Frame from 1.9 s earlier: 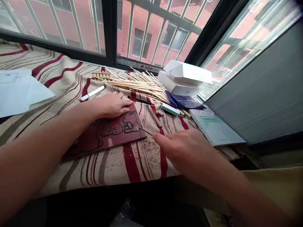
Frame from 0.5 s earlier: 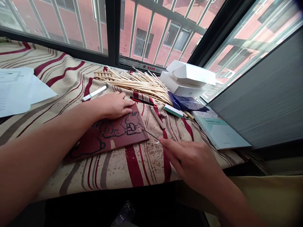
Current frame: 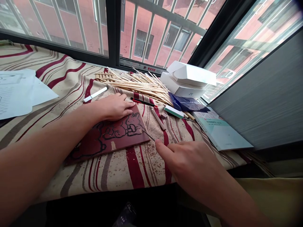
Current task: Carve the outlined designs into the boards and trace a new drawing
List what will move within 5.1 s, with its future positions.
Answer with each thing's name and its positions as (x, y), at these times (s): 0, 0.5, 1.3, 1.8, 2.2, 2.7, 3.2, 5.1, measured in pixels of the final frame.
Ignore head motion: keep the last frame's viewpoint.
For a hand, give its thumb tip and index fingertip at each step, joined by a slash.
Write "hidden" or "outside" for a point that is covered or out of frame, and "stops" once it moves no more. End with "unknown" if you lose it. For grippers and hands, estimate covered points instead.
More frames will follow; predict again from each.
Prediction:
black-handled thin carving tool: (153, 140) (160, 139) (154, 142) (159, 142) (186, 124) (176, 122) (180, 131) (180, 131)
wooden-handled carving knife: (158, 119) (158, 119) (158, 119) (158, 119) (158, 119) (158, 119) (160, 109) (136, 127)
right hand: (173, 156)/(156, 144) (172, 149)/(162, 140) (175, 162)/(155, 146) (166, 147)/(160, 146) (183, 125)/(179, 121) (172, 122)/(170, 119) (166, 101)/(170, 102) (131, 82)/(135, 100)

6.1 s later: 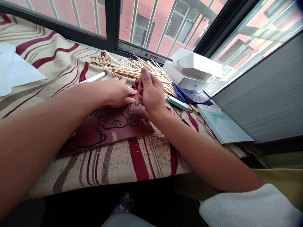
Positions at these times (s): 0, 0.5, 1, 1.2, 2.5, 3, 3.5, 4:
wooden-handled carving knife: (146, 116) (148, 112) (157, 103) (155, 107) (147, 113) (142, 116) (147, 115) (149, 113)
right hand: (147, 57)/(144, 84) (167, 65)/(156, 82) (178, 50)/(171, 77) (171, 45)/(164, 80) (127, 62)/(137, 84) (113, 84)/(130, 99) (137, 68)/(145, 89) (156, 59)/(154, 84)

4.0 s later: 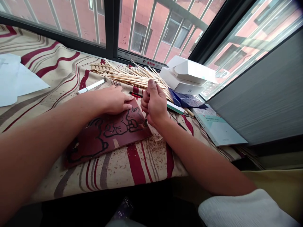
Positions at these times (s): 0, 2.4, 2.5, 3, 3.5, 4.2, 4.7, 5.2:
wooden-handled carving knife: (146, 118) (150, 117) (151, 116) (150, 115) (150, 113) (152, 114) (151, 113) (142, 117)
left hand: (132, 107)/(132, 100) (131, 105)/(131, 99) (131, 106)/(132, 99) (131, 106)/(132, 100) (131, 106)/(131, 99) (130, 105)/(129, 99) (131, 105)/(130, 99) (130, 104)/(126, 99)
right hand: (150, 71)/(150, 92) (164, 72)/(158, 93) (167, 71)/(159, 93) (163, 68)/(154, 92) (165, 70)/(159, 87) (171, 60)/(161, 93) (167, 61)/(159, 94) (132, 63)/(139, 89)

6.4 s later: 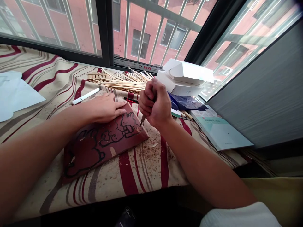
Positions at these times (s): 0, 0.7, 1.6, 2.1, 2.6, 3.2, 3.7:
wooden-handled carving knife: (143, 117) (141, 119) (140, 121) (136, 122) (140, 120) (144, 120) (144, 117)
right hand: (159, 67)/(153, 97) (149, 71)/(150, 98) (147, 71)/(148, 100) (120, 74)/(131, 102) (140, 78)/(140, 97) (159, 88)/(154, 99) (155, 71)/(153, 95)

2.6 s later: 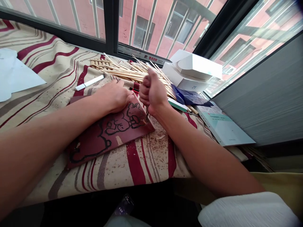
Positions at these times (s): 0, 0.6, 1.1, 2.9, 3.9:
wooden-handled carving knife: (147, 111) (150, 112) (154, 107) (149, 108) (152, 113)
right hand: (151, 64)/(150, 86) (169, 78)/(163, 90) (171, 55)/(164, 84) (145, 65)/(153, 85) (133, 67)/(148, 101)

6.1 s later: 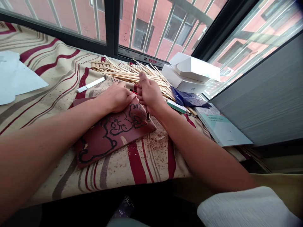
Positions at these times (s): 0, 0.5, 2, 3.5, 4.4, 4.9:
black-handled thin carving tool: hidden hidden (186, 125) (166, 110) (104, 113) (149, 77)
wooden-handled carving knife: (147, 112) (146, 112) (172, 120) hidden hidden hidden
right hand: (128, 69)/(139, 88) (131, 65)/(139, 88) (183, 129)/(178, 119) (165, 101)/(169, 109) (95, 87)/(109, 96) (140, 71)/(141, 83)

